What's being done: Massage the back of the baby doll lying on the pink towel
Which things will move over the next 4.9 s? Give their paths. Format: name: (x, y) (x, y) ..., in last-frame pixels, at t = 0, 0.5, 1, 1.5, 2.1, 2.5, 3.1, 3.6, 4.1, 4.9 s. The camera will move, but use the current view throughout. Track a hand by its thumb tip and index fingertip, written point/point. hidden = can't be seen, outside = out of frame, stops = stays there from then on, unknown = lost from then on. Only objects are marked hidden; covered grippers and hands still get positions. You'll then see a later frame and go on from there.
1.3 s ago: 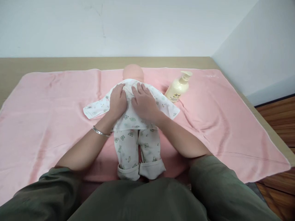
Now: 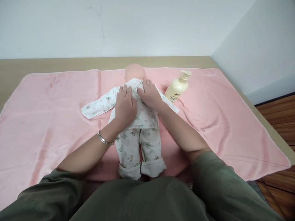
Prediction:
left hand: (130, 97)/(128, 86) (132, 97)/(133, 87) (126, 90)/(126, 83) (129, 92)/(128, 84) (134, 95)/(135, 95) (130, 90)/(132, 92) (128, 91)/(131, 92) (128, 89)/(130, 87) (130, 92)/(133, 90) (130, 91)/(130, 84)
right hand: (138, 88)/(142, 80) (138, 88)/(140, 81) (135, 93)/(137, 83) (135, 92)/(139, 81) (138, 87)/(141, 86) (135, 92)/(138, 94) (135, 92)/(137, 90) (132, 94)/(134, 85) (134, 95)/(137, 83) (136, 90)/(139, 81)

